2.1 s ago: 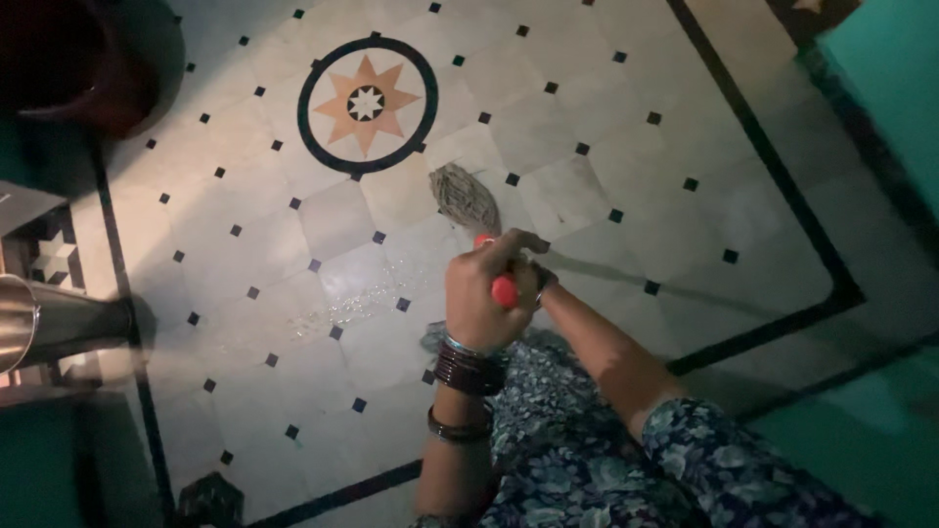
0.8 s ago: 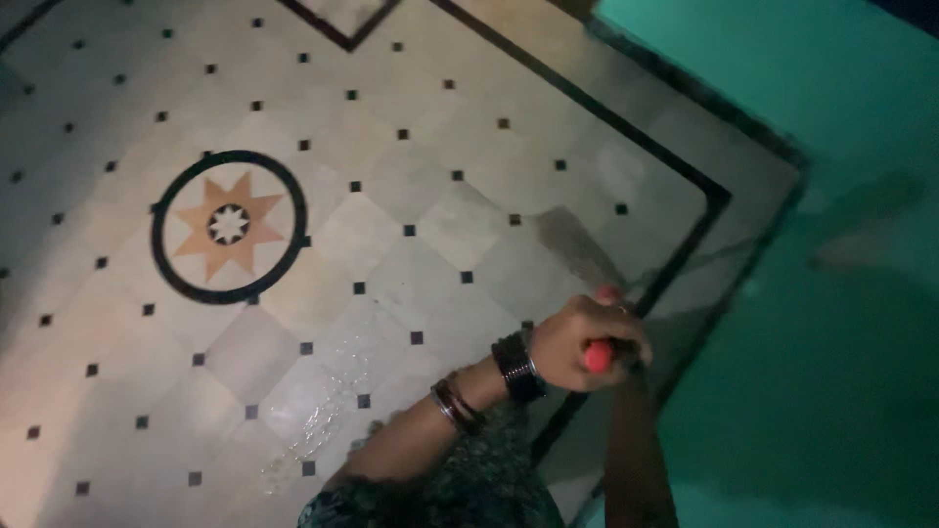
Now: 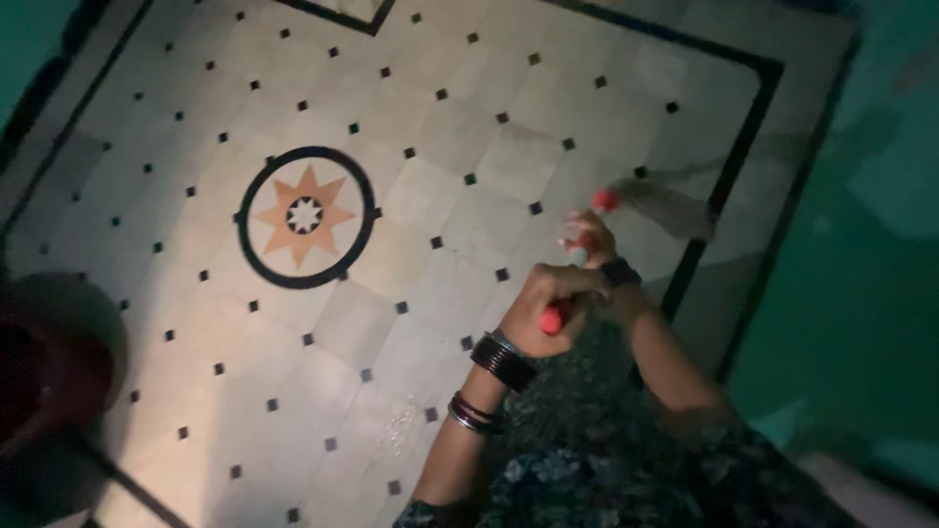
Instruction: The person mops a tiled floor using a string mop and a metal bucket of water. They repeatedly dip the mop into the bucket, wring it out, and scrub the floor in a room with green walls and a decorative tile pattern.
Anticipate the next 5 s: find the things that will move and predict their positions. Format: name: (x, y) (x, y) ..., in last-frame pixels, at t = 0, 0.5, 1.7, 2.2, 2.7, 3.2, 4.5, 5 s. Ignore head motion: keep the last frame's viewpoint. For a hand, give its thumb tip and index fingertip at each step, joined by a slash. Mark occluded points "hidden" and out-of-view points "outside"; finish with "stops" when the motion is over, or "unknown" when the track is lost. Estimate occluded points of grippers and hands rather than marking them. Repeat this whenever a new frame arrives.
string mop with red and white handle: (590, 238) (462, 342) (583, 311) (353, 364) (292, 394) (257, 291) (25, 187) outside
left hand: (579, 303)/(604, 295) (563, 369)/(573, 345) (578, 326)/(582, 336) (403, 400)/(402, 387) (343, 414)/(341, 402) (294, 300)/(282, 280) outside outside
right hand: (558, 236)/(564, 222) (525, 300)/(474, 303) (561, 303)/(564, 286) (396, 351)/(370, 338) (328, 392)/(302, 373) (276, 291)/(275, 291) (80, 204)/(68, 194) (36, 117)/(45, 125)

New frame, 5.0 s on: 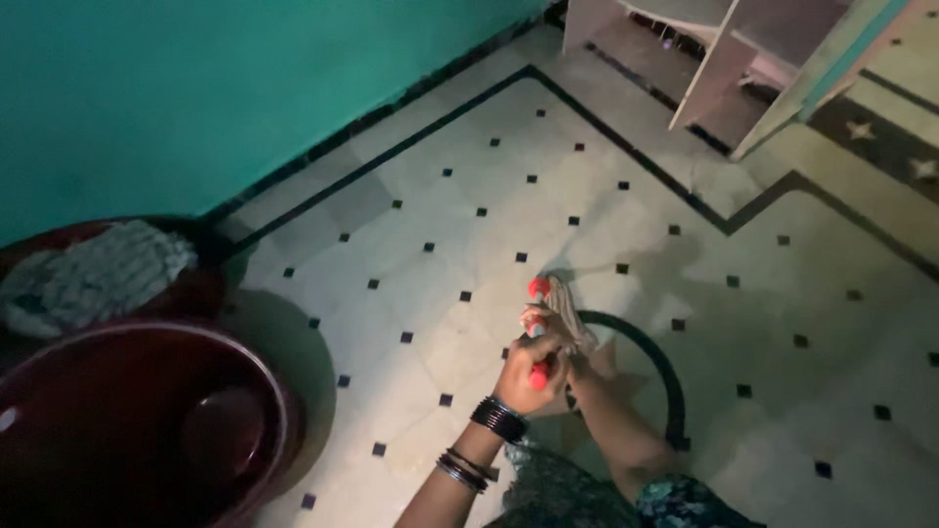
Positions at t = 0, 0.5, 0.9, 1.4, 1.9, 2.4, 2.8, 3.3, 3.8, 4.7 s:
string mop with red and white handle: (537, 321) (537, 172) (527, 107) (486, 64) (458, 29) outside (376, 21) (274, 60) (239, 88) (370, 14)
left hand: (561, 357)/(567, 349) (567, 176)/(572, 167) (547, 97)/(542, 96) (474, 17)/(474, 24) outside outside outside (277, 21)/(277, 22) (254, 15)/(247, 11) outside
right hand: (521, 312)/(516, 316) (538, 204)/(533, 202) (522, 136)/(524, 134) (484, 89)/(490, 87) (448, 61)/(456, 58) (418, 21)/(425, 10) (375, 56)/(375, 42) (280, 102)/(275, 95) (265, 140)/(260, 145) (377, 52)/(381, 49)

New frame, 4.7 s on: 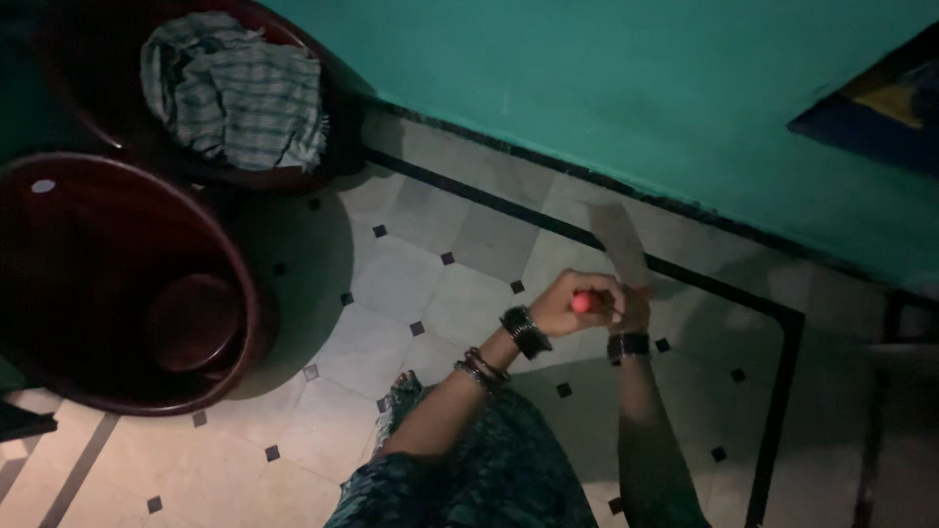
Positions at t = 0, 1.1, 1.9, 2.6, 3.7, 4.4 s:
string mop with red and white handle: (619, 293) (291, 215) (457, 248) (712, 391) (392, 236) (241, 309)
left hand: (610, 315)/(620, 307) (296, 253)/(298, 247) (423, 265)/(427, 263) (706, 386)/(719, 393) (389, 268)/(394, 255) (292, 281)/(280, 266)
right hand: (597, 287)/(608, 285) (301, 207)/(301, 216) (459, 248)/(465, 245) (687, 365)/(695, 366) (401, 251)/(393, 246) (316, 259)/(295, 270)

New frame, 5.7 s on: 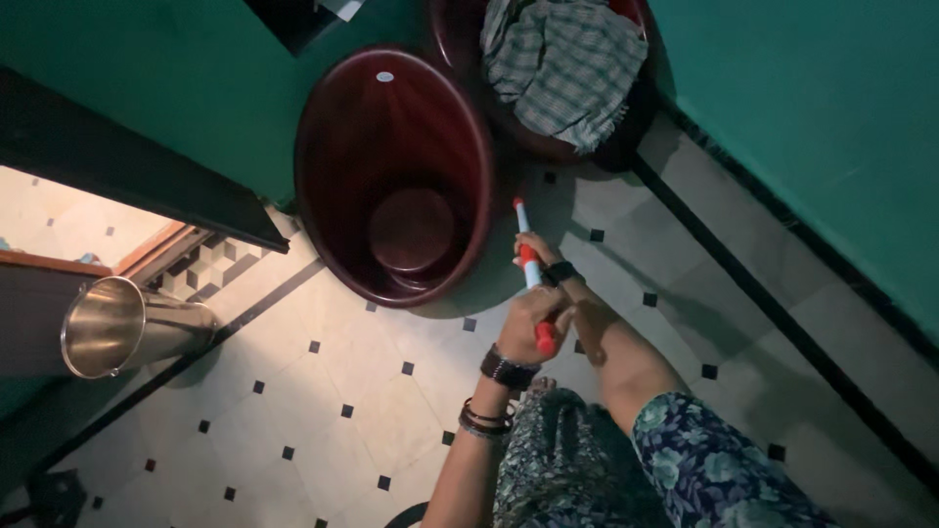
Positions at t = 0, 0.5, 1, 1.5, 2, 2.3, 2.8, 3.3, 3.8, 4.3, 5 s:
string mop with red and white handle: (527, 254) (539, 267) (789, 382) outside (865, 520) (781, 408) (637, 416) (806, 441) outside outside outside
left hand: (570, 313)/(566, 309) (548, 265)/(538, 270) (890, 362)/(899, 360) outside outside (811, 501)/(814, 498) (766, 514)/(771, 497) outside outside outside outside
right hand: (504, 249)/(507, 240) (517, 268)/(528, 263) (727, 369)/(735, 358) (886, 500)/(901, 508) (807, 449)/(814, 460) (720, 367)/(729, 358) (702, 418)/(640, 380) (811, 448)/(769, 419) (836, 480)/(839, 484) (768, 478)/(782, 490) outside/(897, 499)

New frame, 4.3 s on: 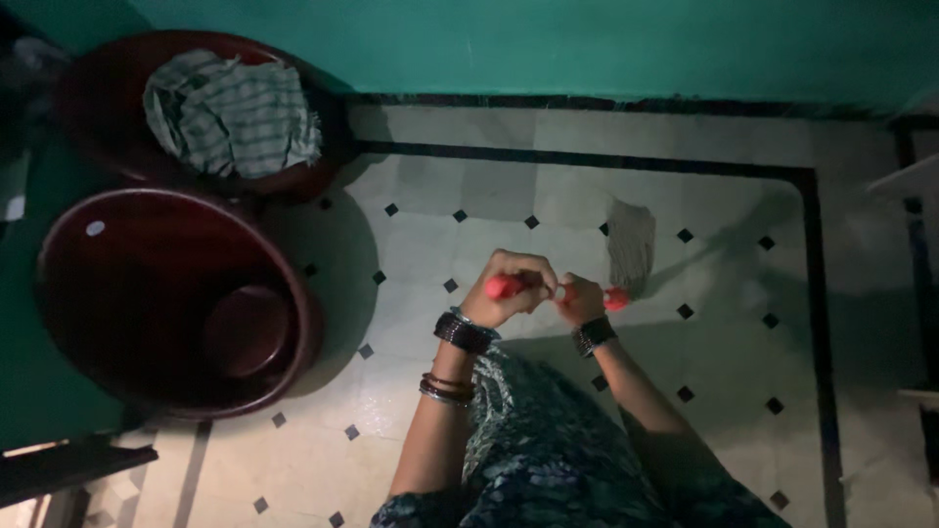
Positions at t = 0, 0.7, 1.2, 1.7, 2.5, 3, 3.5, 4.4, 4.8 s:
string mop with red and white handle: (569, 293) (514, 260) (538, 228) (563, 198) (599, 182) (585, 196) (605, 198) (668, 196) (789, 253)
left hand: (548, 289)/(548, 292) (545, 332)/(553, 317) (561, 290)/(565, 268) (580, 239)/(584, 233) (646, 253)/(650, 244) (643, 248)/(645, 239) (661, 206)/(658, 204) (740, 192)/(733, 187) (863, 248)/(865, 241)
right hand: (548, 290)/(562, 288) (517, 293)/(516, 245) (528, 224)/(528, 219) (547, 208)/(546, 207) (619, 231)/(597, 195) (588, 232)/(583, 211) (620, 201)/(638, 206) (622, 209)/(629, 188) (736, 249)/(745, 242)

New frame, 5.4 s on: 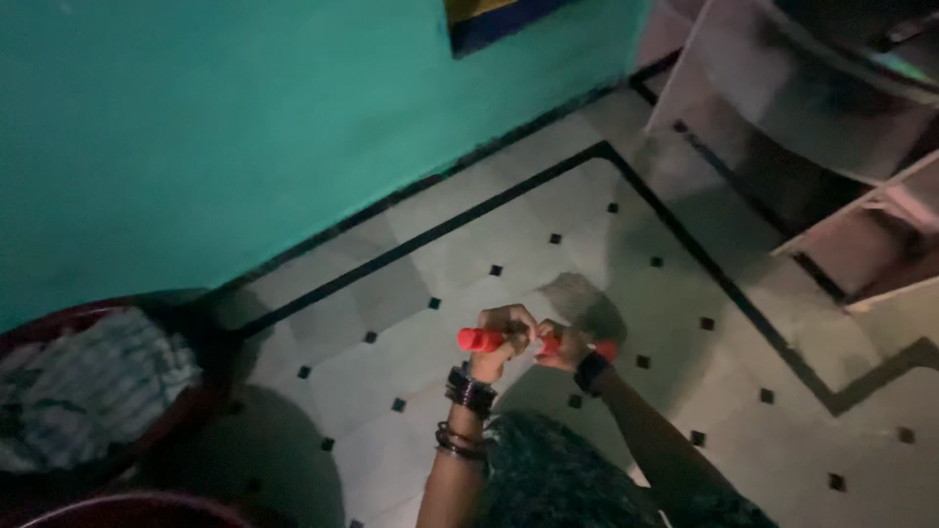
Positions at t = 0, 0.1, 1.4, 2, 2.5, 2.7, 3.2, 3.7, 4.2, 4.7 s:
string mop with red and white handle: (547, 345) (510, 366) outside (582, 445) outside outside outside outside outside outside
left hand: (523, 339)/(528, 337) (482, 371)/(489, 366) outside (596, 493)/(592, 484) outside outside outside outside outside outside
right hand: (531, 357)/(533, 332) (501, 371)/(498, 351) (413, 485)/(414, 485) (579, 441)/(581, 417) outside outside outside outside outside outside

